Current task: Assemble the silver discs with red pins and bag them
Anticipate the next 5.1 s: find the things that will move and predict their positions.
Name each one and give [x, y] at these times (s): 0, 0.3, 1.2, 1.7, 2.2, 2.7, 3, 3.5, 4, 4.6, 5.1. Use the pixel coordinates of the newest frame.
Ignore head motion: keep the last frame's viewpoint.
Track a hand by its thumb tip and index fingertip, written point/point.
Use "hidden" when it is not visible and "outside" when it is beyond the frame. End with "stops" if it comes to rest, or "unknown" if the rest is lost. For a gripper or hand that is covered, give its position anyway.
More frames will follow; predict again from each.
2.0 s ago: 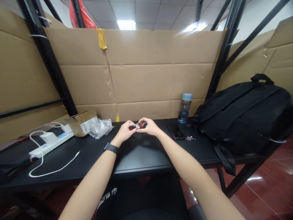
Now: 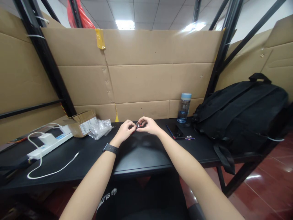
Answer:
silver disc: [138, 126] [138, 125] [140, 123] [151, 122] [152, 128] stops
left hand: [135, 127]/[135, 129] [135, 127]/[135, 129] [132, 126]/[132, 128] [127, 128]/[127, 131] [127, 127]/[124, 131] [126, 130]/[127, 128] [135, 137]/[140, 136] [139, 147]/[142, 139] [139, 146]/[143, 139] [136, 149]/[142, 139] [136, 146]/[142, 136]
right hand: [137, 131]/[139, 124] [137, 131]/[139, 124] [139, 129]/[140, 122] [151, 126]/[151, 122] [153, 131]/[151, 128] [156, 132]/[151, 126] [154, 132]/[149, 129] [150, 144]/[145, 141] [151, 142]/[144, 136] [155, 128]/[151, 124] [156, 131]/[151, 126]

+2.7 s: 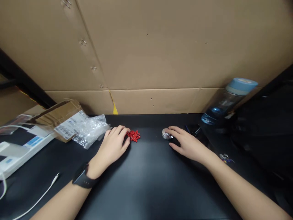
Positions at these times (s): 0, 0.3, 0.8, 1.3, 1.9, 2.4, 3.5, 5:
left hand: [128, 137]/[129, 132] [142, 156]/[148, 154] [146, 166]/[151, 152] [146, 165]/[152, 152] [143, 167]/[151, 152] [143, 170]/[152, 152] [142, 171]/[151, 154] [131, 153]/[121, 135]
right hand: [172, 142]/[165, 131] [171, 147]/[163, 140] [164, 168]/[156, 158] [166, 166]/[155, 154] [172, 138]/[166, 130] [172, 140]/[166, 131] [172, 140]/[168, 134] [168, 184]/[153, 159]

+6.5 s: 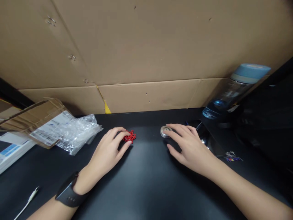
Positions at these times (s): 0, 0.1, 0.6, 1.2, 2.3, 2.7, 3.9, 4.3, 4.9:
silver disc: [165, 131] [166, 132] [166, 131] [166, 132] [149, 162] [150, 164] [153, 170] [151, 169] [151, 164]
red pin: hidden hidden [133, 140] [135, 141] hidden hidden [147, 167] [143, 164] [152, 162]
left hand: [129, 142]/[129, 137] [130, 142]/[130, 137] [129, 141]/[130, 139] [131, 143]/[130, 144] [142, 156]/[145, 157] [148, 160]/[149, 168] [147, 167]/[151, 171] [148, 164]/[149, 166] [143, 160]/[147, 163]
right hand: [171, 143]/[164, 135] [171, 140]/[165, 130] [169, 138]/[164, 130] [170, 136]/[164, 131] [157, 173]/[147, 157] [156, 179]/[150, 157] [157, 186]/[151, 160] [155, 185]/[150, 160] [150, 180]/[154, 162]

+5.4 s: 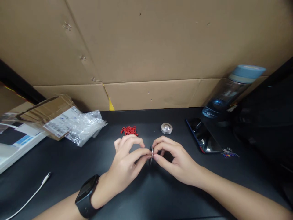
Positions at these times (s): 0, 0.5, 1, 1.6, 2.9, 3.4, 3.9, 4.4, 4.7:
silver disc: [152, 156] [152, 156] [153, 158] [151, 154] [150, 150] stops
left hand: [146, 151]/[149, 153] [149, 161]/[154, 148] [149, 157]/[154, 153] [148, 154]/[153, 153] [133, 135]/[133, 134] [134, 135]/[135, 131] [129, 135]/[130, 132] [129, 134]/[130, 134] [127, 131]/[128, 131]
right hand: [155, 157]/[154, 158] [159, 157]/[159, 159] [159, 156]/[160, 158] [161, 155]/[159, 155] [169, 132]/[165, 127] [169, 131]/[166, 126] [169, 131]/[166, 127] [168, 133]/[165, 129] [168, 134]/[164, 129]

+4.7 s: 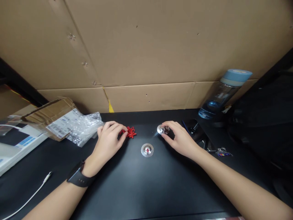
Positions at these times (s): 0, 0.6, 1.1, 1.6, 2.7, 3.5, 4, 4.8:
silver disc: [161, 130] [152, 139] [146, 147] [146, 149] [145, 152] [148, 156] [148, 157] [157, 149]
red pin: [126, 131] [140, 139] [142, 149] [143, 151] [147, 152] [152, 155] [152, 155] [161, 148]
left hand: [126, 132]/[126, 132] [140, 143]/[137, 143] [145, 148]/[146, 151] [142, 148]/[144, 150] [141, 148]/[142, 152] [138, 164]/[153, 166] [142, 168]/[155, 167] [140, 161]/[154, 156]
right hand: [164, 134]/[161, 130] [155, 145]/[156, 138] [150, 158]/[152, 149] [149, 162]/[151, 151] [149, 153]/[148, 152] [155, 157]/[155, 159] [157, 155]/[156, 157] [163, 146]/[163, 148]

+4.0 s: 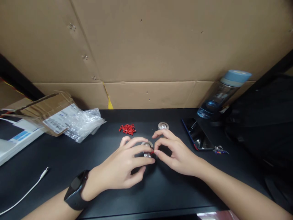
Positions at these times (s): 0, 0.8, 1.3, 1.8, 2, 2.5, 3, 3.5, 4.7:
silver disc: [149, 154] [157, 146] [158, 144] [157, 145] [158, 144] [158, 144] [157, 144] [158, 144] [160, 143]
red pin: [152, 152] [161, 145] [161, 142] [160, 142] [161, 142] [160, 142] hidden hidden [162, 143]
small clear plastic bag: [90, 121] [90, 121] [90, 121] [90, 121] [90, 121] [90, 121] [89, 115] [99, 106] [149, 122]
left hand: [142, 165]/[156, 163] [140, 158]/[154, 153] [141, 155]/[152, 151] [139, 152]/[152, 146] [138, 151]/[151, 145] [139, 154]/[152, 149] [104, 129]/[106, 121] [101, 117]/[103, 117] [147, 145]/[147, 145]
right hand: [157, 152]/[157, 153] [163, 143]/[163, 145] [163, 141]/[164, 144] [163, 142]/[163, 144] [163, 141]/[163, 144] [162, 141]/[161, 143] [161, 141]/[159, 141] [161, 143]/[158, 142] [163, 142]/[165, 145]

